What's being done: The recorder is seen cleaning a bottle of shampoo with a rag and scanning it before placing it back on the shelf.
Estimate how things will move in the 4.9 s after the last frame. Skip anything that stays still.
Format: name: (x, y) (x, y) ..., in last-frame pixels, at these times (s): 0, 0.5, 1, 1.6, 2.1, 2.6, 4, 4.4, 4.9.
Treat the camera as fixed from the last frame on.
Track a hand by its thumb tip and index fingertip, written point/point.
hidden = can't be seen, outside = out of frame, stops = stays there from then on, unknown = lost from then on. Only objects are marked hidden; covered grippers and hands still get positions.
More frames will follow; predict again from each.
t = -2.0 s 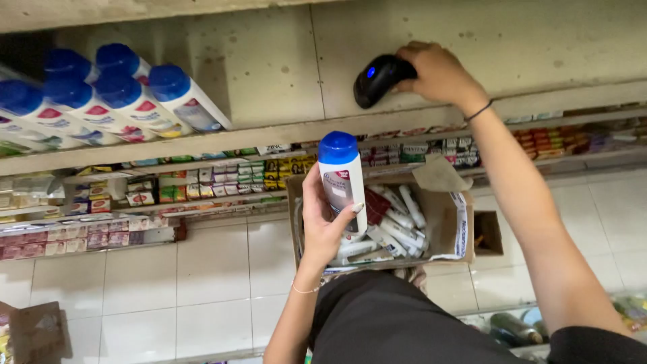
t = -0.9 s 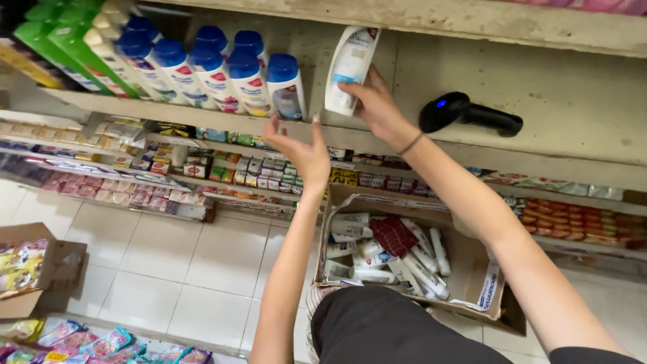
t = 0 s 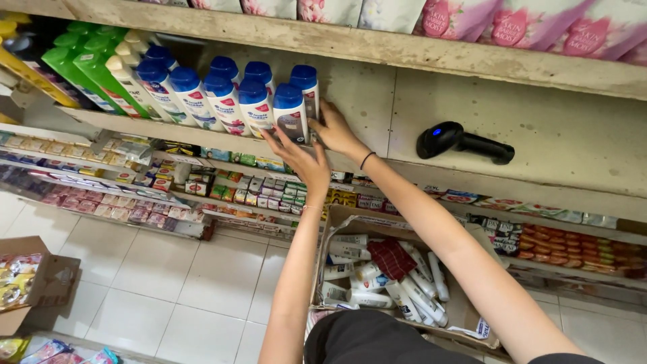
blue-capped shampoo bottle with grey label: (307, 91) (296, 93) (297, 92) (296, 93) (297, 93) (298, 94) (321, 118) stops
left hand: (314, 137)/(273, 127) (316, 140)/(276, 129) (315, 140)/(276, 129) (315, 146)/(276, 132) (314, 143)/(275, 131) (316, 143)/(278, 130) (348, 279)/(341, 261) (352, 309)/(346, 299) (367, 300)/(356, 309)
right hand: (309, 120)/(312, 101) (310, 126)/(304, 105) (312, 130)/(306, 111) (313, 132)/(306, 113) (313, 133)/(305, 113) (314, 134)/(307, 115) (387, 304)/(392, 307) (380, 316)/(386, 317) (378, 323)/(383, 325)

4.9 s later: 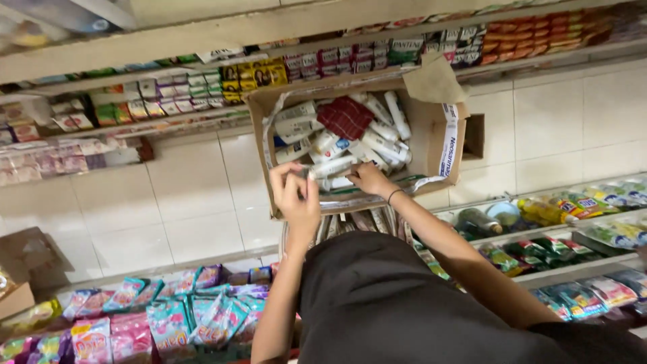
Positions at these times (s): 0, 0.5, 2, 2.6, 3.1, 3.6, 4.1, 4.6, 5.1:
blue-capped white shampoo bottle with charcoal picture: (306, 188) (306, 188) (307, 187) (329, 162) (303, 173) (298, 215) (295, 228) (303, 187) (341, 163)
beige rag: (435, 81) (435, 81) (435, 81) (435, 81) (435, 81) (435, 81) (435, 81) (435, 81) (451, 73)
left hand: (312, 176)/(304, 190) (336, 199)/(329, 186) (318, 189)/(314, 183) (302, 159)/(318, 153) (272, 162)/(309, 141) (265, 206)/(291, 184) (265, 221)/(290, 202) (279, 177)/(307, 163) (321, 141)/(361, 135)
right hand: (348, 177)/(354, 177) (352, 189)/(357, 185) (327, 193)/(332, 188) (359, 181)/(353, 178) (393, 92)/(389, 91) (309, 146)/(303, 132) (307, 157)/(302, 139) (342, 145)/(342, 120) (437, 70)/(446, 62)

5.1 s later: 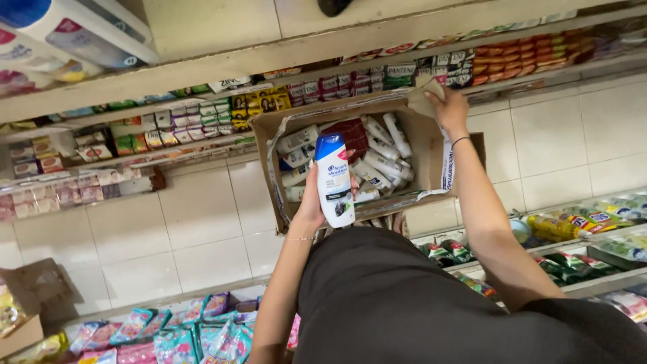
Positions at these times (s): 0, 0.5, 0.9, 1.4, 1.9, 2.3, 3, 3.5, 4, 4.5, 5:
blue-capped white shampoo bottle with charcoal picture: (335, 180) (340, 174) (321, 160) (328, 175) (321, 186) (323, 186) (322, 171) (324, 178) (335, 179) (335, 171) (315, 155)
beige rag: (428, 97) (406, 96) (324, 203) (351, 125) (315, 142) (318, 139) (310, 179) (322, 165) (338, 129) (335, 139) (333, 180)
left hand: (314, 160)/(352, 154) (316, 153)/(352, 155) (296, 151)/(336, 153) (304, 157)/(338, 157) (298, 165)/(328, 158) (296, 162)/(324, 160) (303, 162)/(326, 152) (306, 159)/(319, 146) (314, 156)/(339, 149) (314, 158)/(325, 145) (297, 153)/(308, 147)
right hand: (424, 93)/(434, 86) (403, 107)/(402, 89) (339, 220)/(304, 218) (358, 136)/(365, 116) (317, 168)/(310, 146) (321, 166)/(311, 157) (318, 185)/(314, 174) (322, 174)/(319, 161) (335, 141)/(338, 131) (330, 153)/(331, 142) (335, 196)/(334, 185)

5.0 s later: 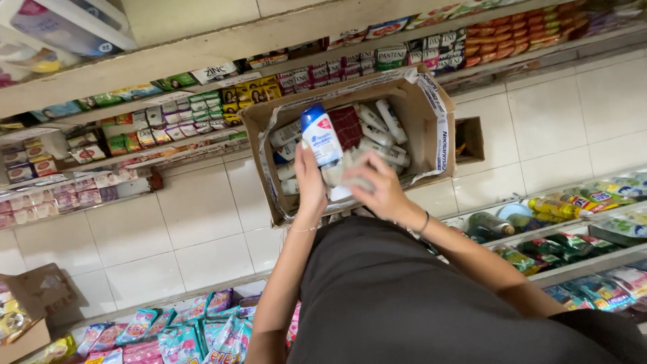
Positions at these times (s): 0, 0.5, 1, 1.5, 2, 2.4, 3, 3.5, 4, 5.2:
blue-capped white shampoo bottle with charcoal picture: (325, 148) (320, 146) (345, 164) (356, 170) (343, 164) (343, 172) (335, 173) (312, 157) (304, 147) (294, 159)
beige rag: (346, 172) (348, 182) (347, 136) (354, 109) (348, 183) (334, 145) (316, 134) (363, 189) (335, 159) (358, 198)
left hand: (306, 146)/(317, 139) (300, 141)/(308, 130) (329, 142)/(340, 142) (339, 151)/(362, 148) (318, 146)/(338, 136) (323, 150)/(335, 137) (310, 152)/(327, 138) (279, 147)/(306, 135) (284, 151)/(308, 141) (268, 144)/(290, 138)
right hand: (349, 187)/(347, 177) (346, 195)/(347, 181) (344, 143)/(350, 132) (344, 125)/(353, 112) (348, 207)/(347, 182) (346, 158)/(337, 141) (333, 148)/(323, 128) (363, 181)/(346, 167) (325, 191)/(310, 190) (373, 195)/(371, 202)

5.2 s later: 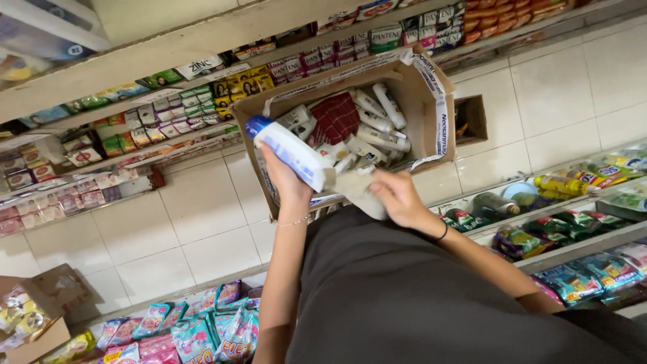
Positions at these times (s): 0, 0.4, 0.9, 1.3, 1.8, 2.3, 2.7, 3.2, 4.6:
blue-capped white shampoo bottle with charcoal picture: (289, 154) (315, 148) (314, 149) (334, 159) (363, 175) (367, 163) (364, 181) (365, 173) (348, 176)
beige rag: (358, 189) (333, 190) (329, 194) (406, 74) (356, 111) (387, 92) (359, 146) (364, 135) (338, 139)
left hand: (262, 141)/(284, 133) (285, 132)/(318, 130) (289, 136)/(320, 134) (315, 137)/(328, 135) (361, 155)/(369, 147) (367, 148)/(365, 144) (379, 179)/(377, 151) (384, 176)/(376, 162) (351, 179)/(342, 151)
right hand: (373, 185)/(371, 193) (332, 206)/(343, 149) (337, 189)/(335, 155) (414, 95)/(406, 96) (369, 117)/(377, 119) (403, 107)/(406, 103) (357, 167)/(352, 127) (359, 144)/(369, 117) (335, 136)/(338, 124)

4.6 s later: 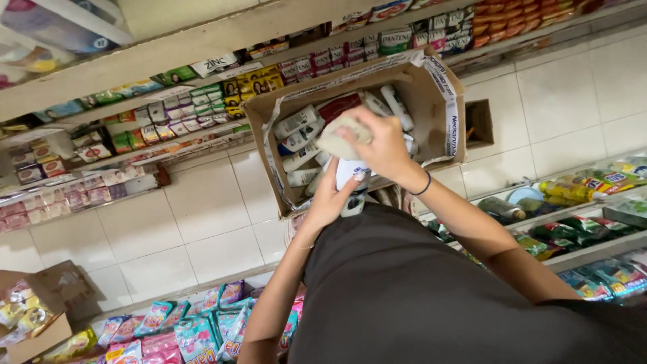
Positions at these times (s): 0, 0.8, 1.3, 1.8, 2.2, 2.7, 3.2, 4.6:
blue-capped white shampoo bottle with charcoal picture: (352, 175) (349, 177) (332, 178) (302, 149) (304, 149) (311, 160) (304, 168) hidden
beige rag: (344, 136) (341, 123) (358, 199) (360, 177) (378, 154) (361, 199) (352, 179) hidden
red checked cloth: (339, 107) (339, 107) (339, 107) (339, 107) (339, 107) (339, 107) (339, 107) (324, 157)
left hand: (355, 178)/(347, 150) (310, 160)/(338, 145) (317, 162)/(339, 164) (272, 136)/(287, 120) (276, 136)/(295, 116) (311, 157)/(295, 128) (308, 164)/(290, 154) (317, 157)/(340, 136)
right hand: (341, 133)/(344, 121) (330, 133)/(319, 112) (363, 218)/(348, 214) (343, 193)/(367, 153) (363, 151)/(383, 131) (369, 135)/(341, 152) (339, 150)/(337, 150) (324, 208)/(325, 157)

